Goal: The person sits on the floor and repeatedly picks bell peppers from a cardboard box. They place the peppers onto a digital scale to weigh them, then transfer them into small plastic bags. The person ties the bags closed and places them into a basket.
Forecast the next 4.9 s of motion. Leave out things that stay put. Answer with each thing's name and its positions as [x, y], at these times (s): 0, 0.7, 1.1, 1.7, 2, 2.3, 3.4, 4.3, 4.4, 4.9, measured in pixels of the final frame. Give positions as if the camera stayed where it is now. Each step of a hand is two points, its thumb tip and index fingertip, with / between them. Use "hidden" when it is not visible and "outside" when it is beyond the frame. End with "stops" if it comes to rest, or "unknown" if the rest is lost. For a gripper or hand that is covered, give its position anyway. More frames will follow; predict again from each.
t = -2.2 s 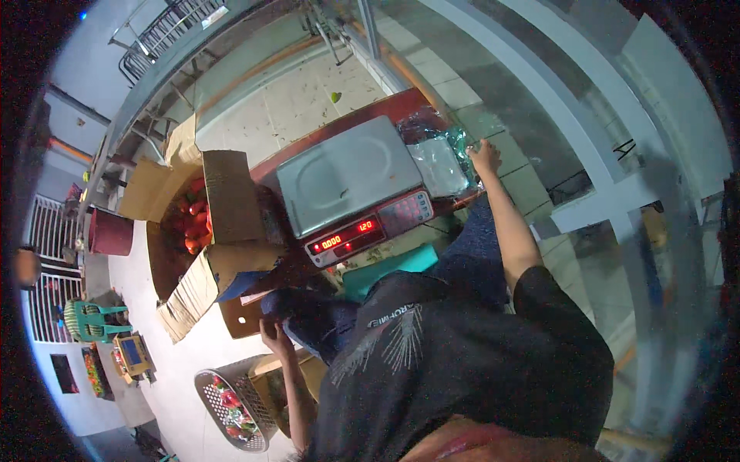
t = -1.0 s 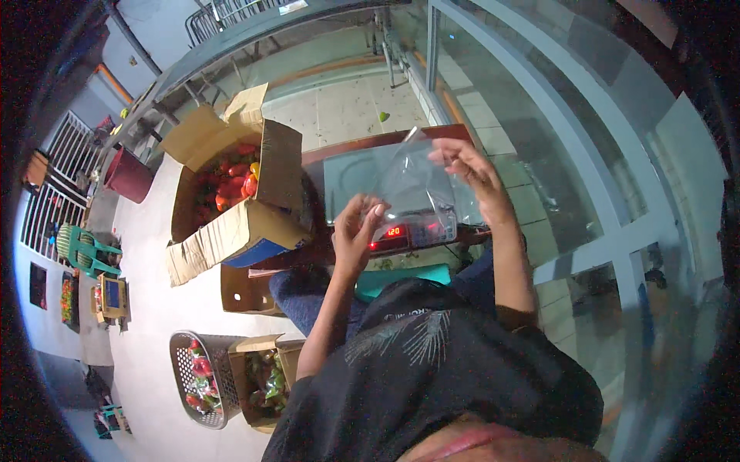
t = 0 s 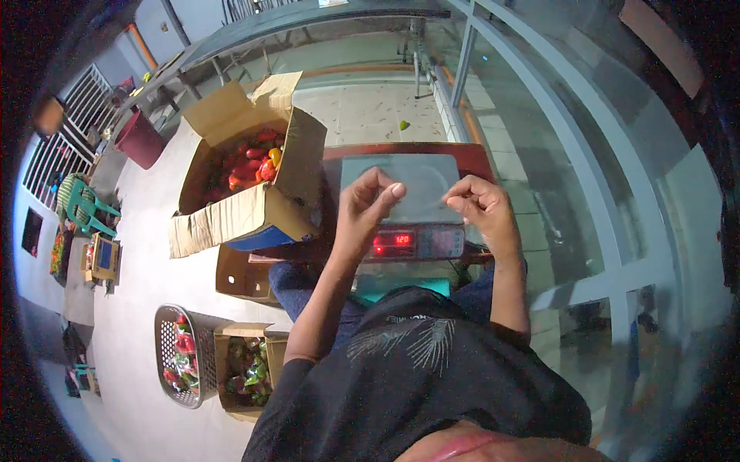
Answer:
clear plastic bag: [416, 229] [406, 238] [416, 240] [410, 242] [405, 243] [401, 243] [393, 241] [407, 248] [410, 245] [413, 244]
left hand: [403, 185]/[395, 199] [386, 198]/[380, 215] [396, 202]/[385, 216] [405, 209]/[393, 212] [396, 208]/[392, 213] [395, 205]/[394, 208] [387, 200]/[384, 205] [400, 205]/[396, 216] [401, 207]/[400, 211] [405, 204]/[402, 210]
right hand: [447, 200]/[455, 206] [428, 203]/[430, 216] [430, 199]/[433, 218] [412, 217]/[416, 209] [415, 206]/[423, 214] [414, 204]/[420, 214] [400, 199]/[404, 207] [410, 208]/[413, 215] [412, 205]/[415, 214] [418, 200]/[418, 202]

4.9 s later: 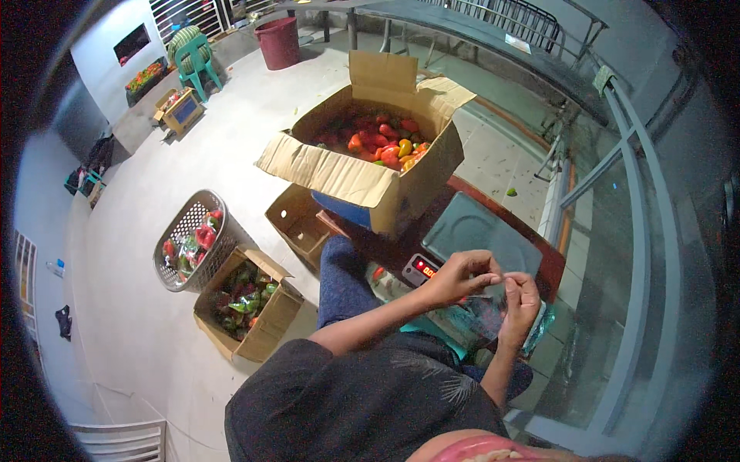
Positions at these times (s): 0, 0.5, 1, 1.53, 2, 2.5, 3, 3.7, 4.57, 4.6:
clear plastic bag: [479, 312] [473, 307] [471, 296] [482, 288] [485, 296] [488, 287] [488, 287] [481, 290] stops
left hand: [499, 278]/[491, 280] [495, 272]/[485, 271] [488, 263]/[474, 266] [490, 252]/[491, 253] [494, 262]/[483, 271] [469, 219]/[469, 231] [474, 232]/[470, 242] [473, 250]/[461, 261] [482, 261]/[478, 261] [481, 260]/[477, 261]
right hand: [507, 280]/[505, 281] [499, 280]/[497, 293] [490, 276]/[488, 284] [512, 274]/[510, 283] [507, 277]/[508, 287] [538, 288]/[533, 291] [549, 276]/[535, 277] [526, 278]/[522, 286] [499, 267]/[500, 269] [500, 266]/[501, 270]

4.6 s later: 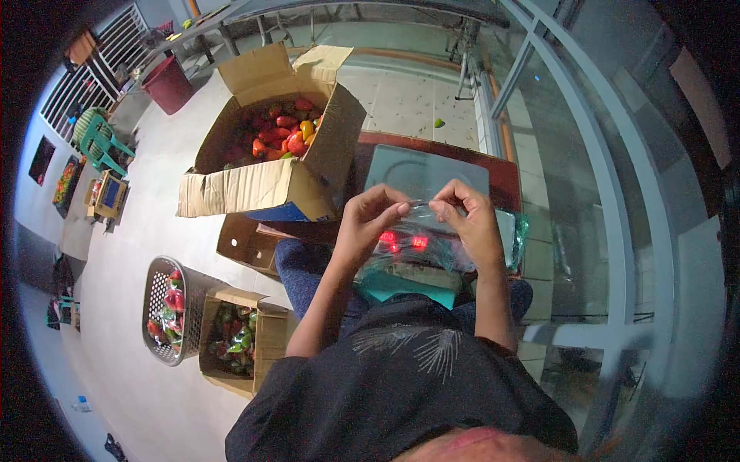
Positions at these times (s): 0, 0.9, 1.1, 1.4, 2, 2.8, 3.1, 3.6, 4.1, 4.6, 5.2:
left hand: [409, 205]/[407, 207] [412, 201]/[408, 208] [412, 203]/[406, 211] [414, 203]/[401, 210] [418, 208]/[409, 209] [427, 207]/[423, 210] [415, 206]/[411, 208] [416, 214]/[409, 212] [416, 213]/[411, 213] [412, 218]/[407, 212] [412, 218]/[408, 212]
right hand: [432, 203]/[436, 206] [432, 195]/[430, 203] [431, 196]/[428, 202] [433, 197]/[438, 181] [429, 202]/[432, 194] [435, 202]/[440, 196] [443, 199]/[451, 196] [436, 208]/[436, 198] [453, 200]/[451, 190] [436, 212]/[434, 201] [436, 214]/[433, 203]

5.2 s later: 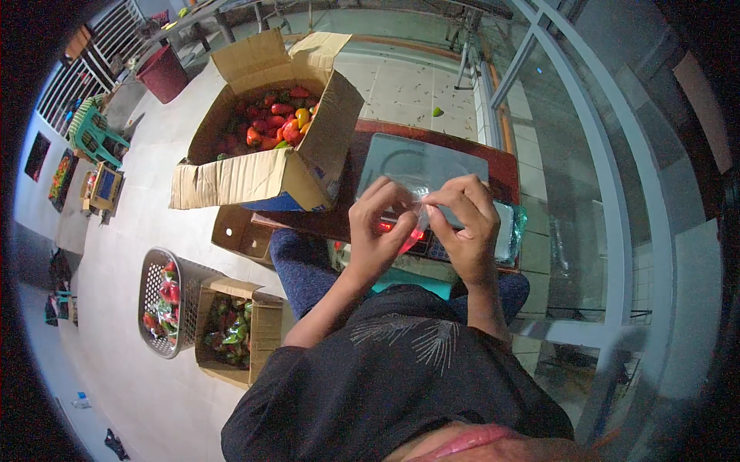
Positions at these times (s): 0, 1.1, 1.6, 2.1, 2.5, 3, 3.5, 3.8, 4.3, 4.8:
clear plastic bag: [414, 219] [414, 214] [413, 214] [421, 226] [434, 227] [432, 262] [422, 259] [435, 254] [438, 238] [430, 249]
left hand: [411, 212]/[407, 206] [410, 214]/[408, 204] [409, 209]/[408, 203] [427, 216]/[423, 208] [428, 212]/[425, 210] [440, 237]/[436, 239] [417, 204]/[416, 219] [433, 237]/[437, 246] [428, 232]/[436, 238] [403, 206]/[405, 228]
right hand: [435, 208]/[432, 197] [436, 205]/[436, 197] [438, 201]/[438, 195] [445, 199]/[446, 198] [461, 191]/[463, 189] [469, 208]/[474, 199] [444, 224]/[454, 203] [456, 209]/[464, 195] [487, 204]/[477, 220] [451, 261]/[449, 240]

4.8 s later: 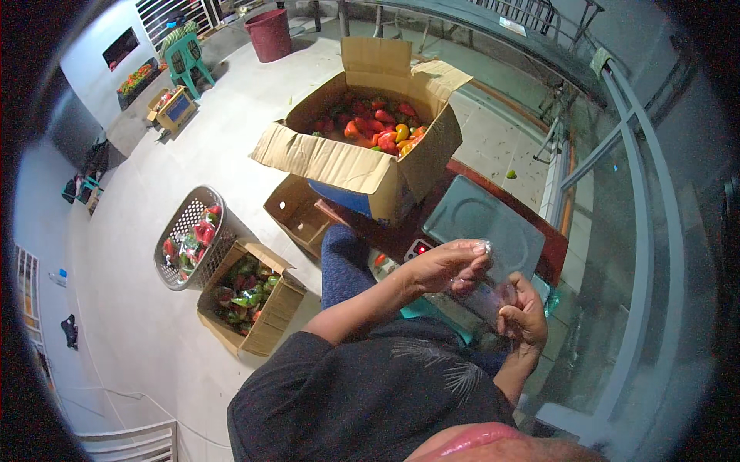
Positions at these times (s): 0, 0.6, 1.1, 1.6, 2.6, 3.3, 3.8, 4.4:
clear plastic bag: [486, 295] [477, 303] [503, 296] [500, 293] [532, 320] [522, 302] [577, 311] [575, 321]
left hand: [482, 250]/[474, 269] [491, 261]/[483, 274] [488, 286]/[486, 292] [473, 254]/[476, 267] [348, 151]/[333, 148] [374, 128]/[374, 127] [393, 147]/[394, 127] [384, 134]/[385, 123]
right hand: [498, 312]/[500, 294] [531, 306]/[523, 298] [545, 295]/[528, 304] [538, 313]/[519, 325] [537, 336]/[529, 341] [517, 321]/[511, 326] [571, 327]/[566, 328] [563, 342]/[566, 350]

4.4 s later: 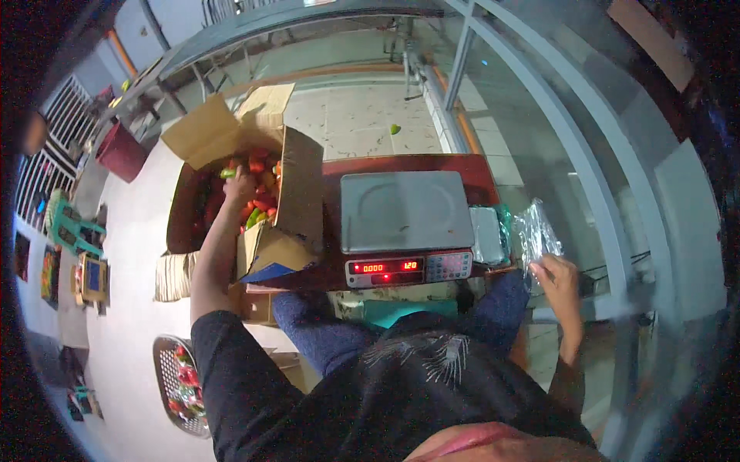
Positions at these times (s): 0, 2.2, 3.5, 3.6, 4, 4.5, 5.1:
clear plastic bag: [536, 237] hidden [518, 273] [521, 271] [530, 262] stops
green pepper: [228, 173] hidden [389, 204] [386, 208] [374, 228] stops
orange-yellow pepper: hidden [198, 164] [412, 204] [412, 207] [413, 216] stops
left hand: [256, 189]/[251, 179] [211, 171]/[206, 171] [407, 220]/[413, 202] [411, 222]/[416, 203] [233, 181]/[235, 182] [233, 204]/[227, 205] [268, 207]/[264, 195]

